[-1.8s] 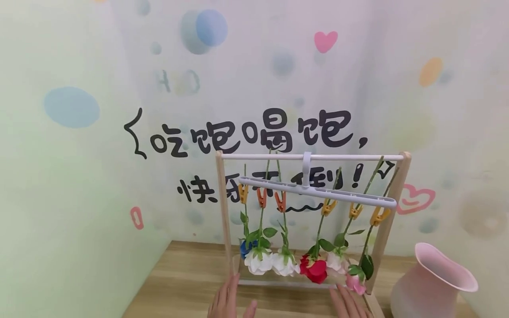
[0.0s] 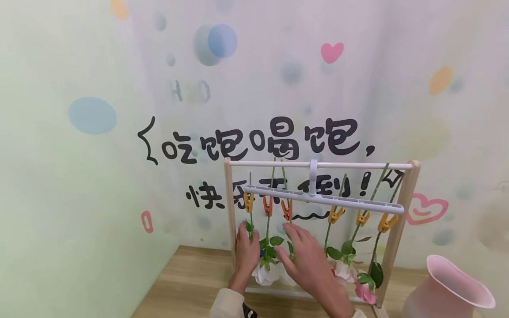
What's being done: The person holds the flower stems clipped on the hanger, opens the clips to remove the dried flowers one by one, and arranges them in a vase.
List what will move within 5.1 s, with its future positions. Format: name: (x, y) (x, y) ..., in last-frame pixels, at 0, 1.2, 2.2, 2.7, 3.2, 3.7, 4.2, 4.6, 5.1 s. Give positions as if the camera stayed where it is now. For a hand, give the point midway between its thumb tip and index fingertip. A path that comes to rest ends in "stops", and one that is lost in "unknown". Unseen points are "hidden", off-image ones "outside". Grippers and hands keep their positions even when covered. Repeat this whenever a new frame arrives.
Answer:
blue rose with stem: (253, 242) (254, 246) (249, 259) (248, 265) (248, 265) (247, 267) (242, 278) (237, 282) (233, 284)
yellow clip: (249, 202) (249, 202) (249, 202) (250, 216) (251, 215) (251, 216) (252, 213) (261, 197) (261, 197)
left hand: (249, 224) (258, 235) (251, 246) (247, 248) (248, 246) (248, 247) (243, 264) (241, 276) (233, 282)
right hand: (279, 235) (263, 223) (251, 217) (241, 216) (241, 218) (243, 213) (242, 216) (245, 214) (246, 219)

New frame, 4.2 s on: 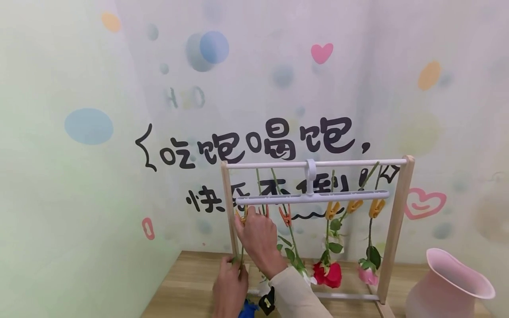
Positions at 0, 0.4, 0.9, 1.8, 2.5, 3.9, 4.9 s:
blue rose with stem: (243, 279) (238, 284) (234, 286) (237, 279) (232, 291) (265, 278) (290, 245)
yellow clip: (242, 215) (250, 200) stops
left hand: (244, 266) (242, 278) (234, 283) (240, 280) (253, 277) (256, 267) (243, 252)
right hand: (241, 218) (244, 216) (245, 220) (249, 256) (272, 274) (303, 277) (340, 263)

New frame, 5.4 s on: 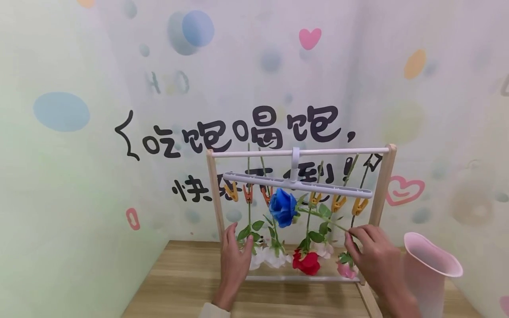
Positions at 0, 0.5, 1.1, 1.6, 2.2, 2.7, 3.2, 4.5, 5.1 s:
blue rose with stem: (298, 210) (325, 191) (366, 182) (394, 187) (389, 203) (388, 210) (390, 220) stops
white rose with broad leaves: (251, 244) (251, 244) (253, 241) (250, 242) (248, 242) (249, 242) (250, 242) (238, 251) (232, 249)
right hand: (346, 233) (371, 220) (410, 217) (424, 228) (413, 240) (409, 247) (422, 240) (291, 210) (252, 205)

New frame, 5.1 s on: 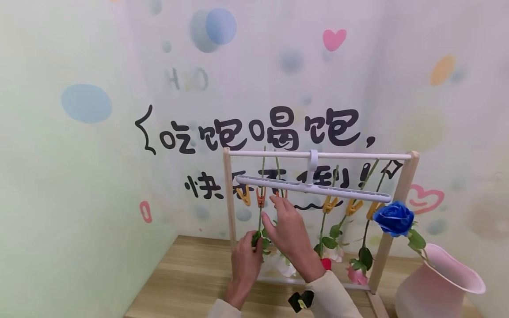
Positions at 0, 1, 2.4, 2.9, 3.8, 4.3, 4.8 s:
white rose with broad leaves: (261, 247) (262, 250) (251, 271) (249, 277) (231, 278) (229, 272) (238, 267)
left hand: (259, 236) (263, 240) (252, 263) (249, 277) (244, 279) (246, 276) (254, 273)
right hand: (266, 205) (260, 194) (258, 194) (261, 194) (267, 221) (269, 256) (271, 280)

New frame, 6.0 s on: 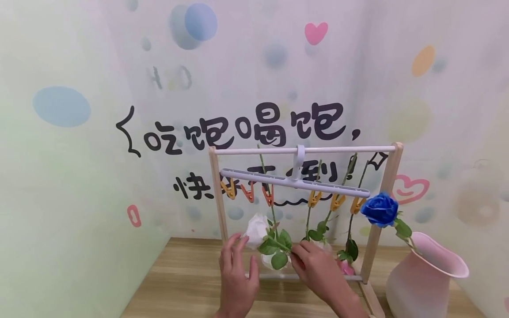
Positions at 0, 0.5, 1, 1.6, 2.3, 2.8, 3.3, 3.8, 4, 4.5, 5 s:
white rose with broad leaves: (267, 239) (289, 218) (315, 193) (338, 170) (368, 160) (400, 178) (407, 200) (415, 223) stops
left hand: (252, 246) (262, 234) (274, 226) (278, 225) (279, 225) (278, 228) stops
right hand: (289, 256) (310, 237) (336, 215) (365, 192) (399, 181) (421, 200) (427, 221) (432, 235) (436, 232) (399, 208) (315, 206)

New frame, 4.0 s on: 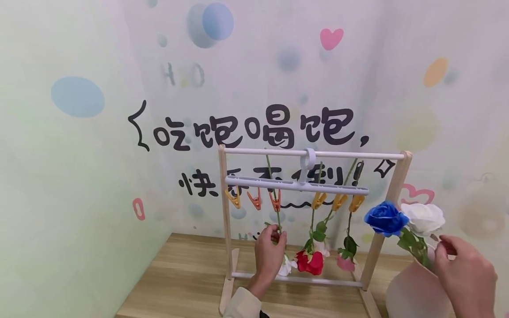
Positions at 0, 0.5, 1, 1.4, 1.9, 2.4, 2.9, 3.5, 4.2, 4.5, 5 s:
white rose with stem: (282, 248) (283, 249) (284, 250) (285, 250) (285, 253) (284, 257) (270, 270) (260, 282) (242, 283) (241, 279) (240, 275)
left hand: (283, 231) (284, 231) (284, 232) (285, 232) (284, 235) (282, 241) (273, 251) (265, 265) (257, 275) stops
right hand: (441, 242) (406, 216) (322, 209) (284, 205) (274, 198) (275, 201) (272, 195) (276, 201) (292, 214) (287, 225) (273, 258)

